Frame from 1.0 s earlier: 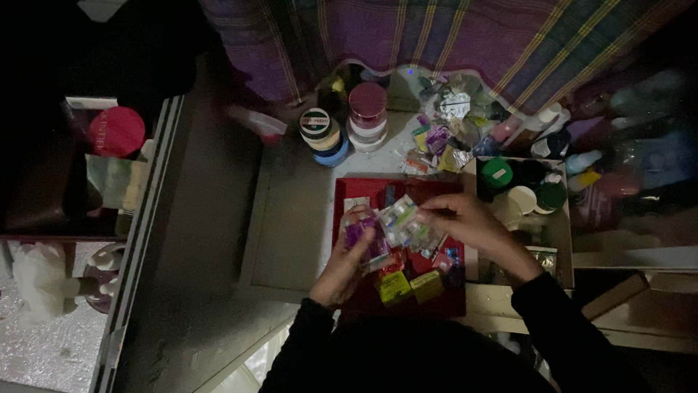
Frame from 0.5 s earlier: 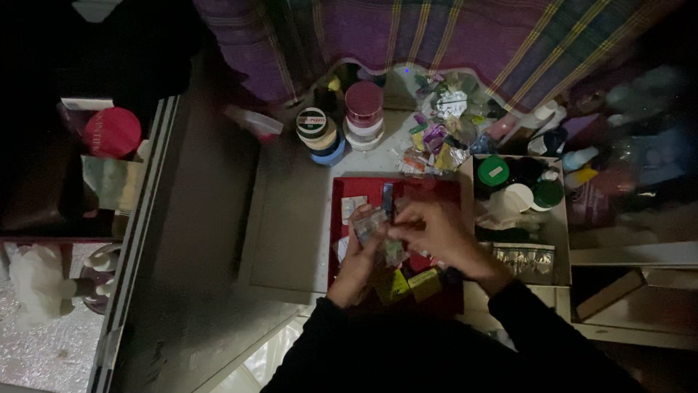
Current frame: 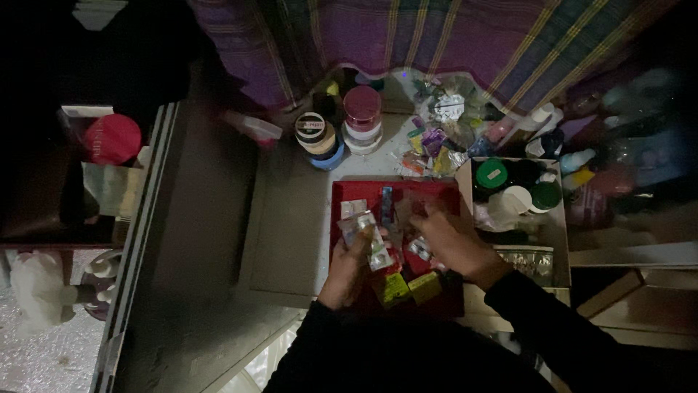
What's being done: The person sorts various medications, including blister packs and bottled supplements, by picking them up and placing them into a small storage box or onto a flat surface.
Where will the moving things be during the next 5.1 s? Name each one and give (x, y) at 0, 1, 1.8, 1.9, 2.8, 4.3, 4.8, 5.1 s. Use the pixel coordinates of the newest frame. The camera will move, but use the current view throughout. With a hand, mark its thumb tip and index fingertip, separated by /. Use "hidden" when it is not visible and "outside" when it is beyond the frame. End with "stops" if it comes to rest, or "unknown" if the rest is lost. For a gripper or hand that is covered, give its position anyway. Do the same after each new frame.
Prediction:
silver and green blister pack: (365, 237) (423, 231) (521, 259) (512, 260) (511, 261) (504, 262) stops
magenta and silver blister pack bunch: (366, 242) (395, 223) hidden hidden hidden hidden hidden hidden
blue medicine strip: (386, 205) (386, 205) (386, 205) (386, 205) (386, 205) (386, 205) (386, 205) (385, 224)
left hand: (368, 228)/(377, 226) (398, 220)/(411, 219) (470, 241)/(484, 220) (472, 248)/(491, 225) (492, 269)/(502, 246) (364, 252)/(346, 251) (361, 262)/(347, 251) (366, 260)/(351, 261)
right hand: (431, 235)/(413, 223) (431, 230)/(431, 220) (526, 259)/(523, 242) (519, 262)/(512, 245) (516, 272)/(520, 260) (404, 236)/(417, 216) (392, 269)/(394, 233) (392, 275)/(394, 242)

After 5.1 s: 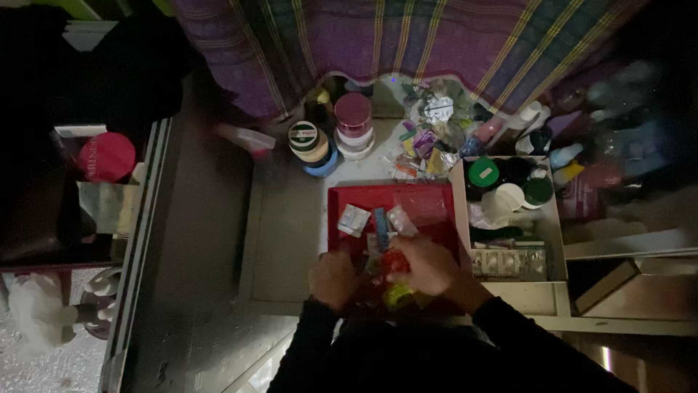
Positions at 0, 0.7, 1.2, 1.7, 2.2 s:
purple blister pack: hidden (340, 225) (366, 226) (383, 228) (396, 214)
red foil blister pack: (395, 262) (408, 238) (413, 264) stops
white medicine packet: hidden (355, 245) (384, 241) (361, 226) (367, 241)
blue medicine strip: (381, 227) (391, 213) hidden hidden hidden
small white blister pack: (353, 219) (360, 217) (387, 213) (352, 215) (356, 217)
left hand: (364, 265)/(348, 266) (325, 236)/(324, 232) (351, 235)/(353, 233) (370, 239)/(362, 231) (361, 239)/(350, 235)
right hand: (389, 278)/(390, 245) (416, 236)/(424, 217) (394, 239)/(393, 229) (405, 222)/(397, 224) (412, 220)/(410, 214)

